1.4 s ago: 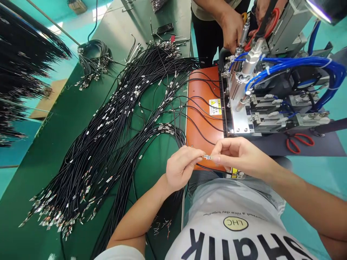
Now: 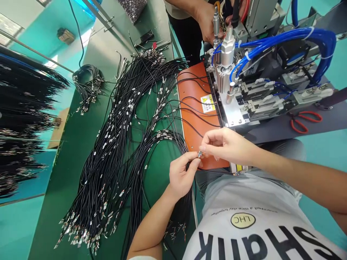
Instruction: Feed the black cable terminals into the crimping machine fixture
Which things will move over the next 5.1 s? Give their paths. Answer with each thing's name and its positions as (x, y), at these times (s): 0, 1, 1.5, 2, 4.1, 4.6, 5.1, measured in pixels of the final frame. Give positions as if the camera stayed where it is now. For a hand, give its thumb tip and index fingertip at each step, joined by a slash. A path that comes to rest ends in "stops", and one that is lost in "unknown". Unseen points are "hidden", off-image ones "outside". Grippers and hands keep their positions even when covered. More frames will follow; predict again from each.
black cable with metal terminal: (199, 155) (56, 52) hidden hidden hidden hidden hidden
left hand: (198, 161)/(202, 158) (14, 10)/(66, 49) (150, 119)/(141, 119) (151, 125)/(147, 125) (112, 66)/(106, 69) (121, 90)/(114, 88) (144, 150)/(135, 150)
right hand: (201, 149)/(206, 154) (247, 140)/(244, 143) (249, 149)/(244, 154) (245, 156)/(244, 163) unknown

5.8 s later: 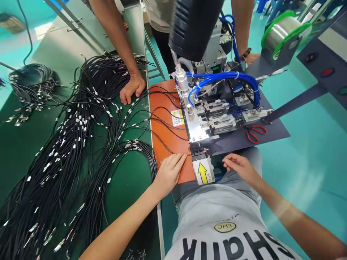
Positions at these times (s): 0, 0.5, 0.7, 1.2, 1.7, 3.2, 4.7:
black cable with metal terminal: (156, 136) (156, 135) (157, 135) (157, 135) (158, 135) (160, 134) (157, 122)
left hand: (180, 167)/(188, 155) (181, 165)/(188, 153) (180, 165)/(188, 152) (180, 164)/(188, 151) (189, 162)/(194, 151) (188, 164)/(193, 151) (142, 127)/(146, 125)
right hand: (224, 160)/(224, 163) (207, 153)/(208, 154) (209, 151)/(208, 153) (208, 148)/(209, 149) (204, 144)/(204, 145) (206, 144)/(208, 149) (233, 159)/(230, 160)

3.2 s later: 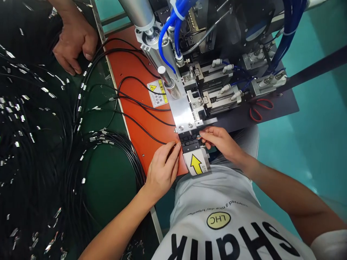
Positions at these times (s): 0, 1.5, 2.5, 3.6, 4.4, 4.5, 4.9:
black cable with metal terminal: (133, 121) (127, 102) stops
black cable with metal terminal: hidden hidden hidden hidden (50, 204) (55, 210) (55, 209)
left hand: (176, 160)/(182, 145) (95, 114)/(103, 110) (96, 184)/(107, 181) (157, 194)/(167, 183) (183, 181)/(188, 179) (185, 178)/(190, 177) (183, 179)/(193, 175)
right hand: (199, 134)/(202, 139) (236, 154)/(232, 154) (192, 198)/(198, 200) (176, 202)/(172, 196) (190, 178)/(183, 178) (197, 175)/(191, 175) (197, 170)/(195, 170)

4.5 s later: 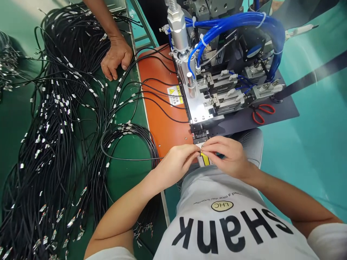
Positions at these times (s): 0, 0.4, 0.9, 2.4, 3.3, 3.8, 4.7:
black cable with metal terminal: (116, 158) (119, 155) (122, 157) (135, 159) (136, 160) (135, 159) (136, 139)
left hand: (199, 153)/(202, 155) (198, 153)/(205, 152) (199, 153)/(202, 148) (203, 146)/(201, 146) (205, 147)/(202, 151) (205, 146)/(203, 150) (197, 136)/(202, 131)
right hand: (208, 151)/(204, 151) (209, 145)/(207, 147) (203, 149)/(204, 151) (204, 147)/(206, 151) (210, 147)/(204, 144) (206, 147)/(204, 146) (209, 128)/(210, 130)

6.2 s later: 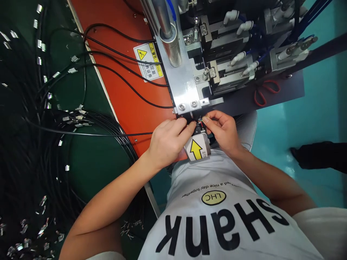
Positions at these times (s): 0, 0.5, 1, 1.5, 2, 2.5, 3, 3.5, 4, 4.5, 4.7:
black cable with metal terminal: (73, 134) (74, 128) (73, 129) (74, 130) (75, 130) (77, 130) (81, 136) (82, 138) (98, 100) (94, 94) (90, 92)
left hand: (188, 131)/(195, 124) (189, 131)/(196, 124) (190, 132)/(194, 125) (189, 132)/(194, 125) (188, 132)/(194, 125) (189, 132)/(194, 125) (188, 139)/(195, 126) (180, 140)/(188, 128) (159, 149)/(171, 133) (157, 151)/(170, 137) (157, 152)/(169, 137)
right hand: (202, 118)/(205, 122) (203, 124)/(203, 127) (208, 125)/(206, 127) (202, 116)/(202, 121) (203, 117)/(205, 122) (210, 122)/(205, 120) (201, 118)/(203, 123) (201, 118)/(203, 123) (202, 119)/(203, 124) (219, 118)/(210, 123) (220, 123)/(212, 125)

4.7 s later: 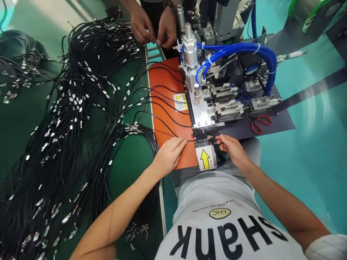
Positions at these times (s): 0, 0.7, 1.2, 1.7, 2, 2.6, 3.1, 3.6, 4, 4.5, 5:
black cable with metal terminal: (152, 115) (156, 108) stops
black cable with metal terminal: hidden hidden (149, 139) (161, 145) (144, 132) (157, 139) (162, 129) (168, 127) stops
left hand: (179, 152)/(189, 141) (180, 148)/(184, 136) (155, 153)/(158, 156) (191, 179)/(190, 179) (176, 152)/(178, 149) (201, 154)/(205, 151) (199, 153)/(203, 150) (198, 153)/(202, 153) (196, 154)/(201, 152) (197, 154)/(201, 150) (203, 149)/(203, 147)
right hand: (221, 136)/(217, 139) (223, 142)/(219, 144) (229, 142)/(225, 142) (219, 151)/(214, 152) (210, 158)/(206, 146) (211, 153)/(211, 143) (213, 143)/(212, 146) (205, 151)/(207, 150) (208, 151)/(208, 147) (203, 149)/(203, 151) (204, 149)/(204, 153)

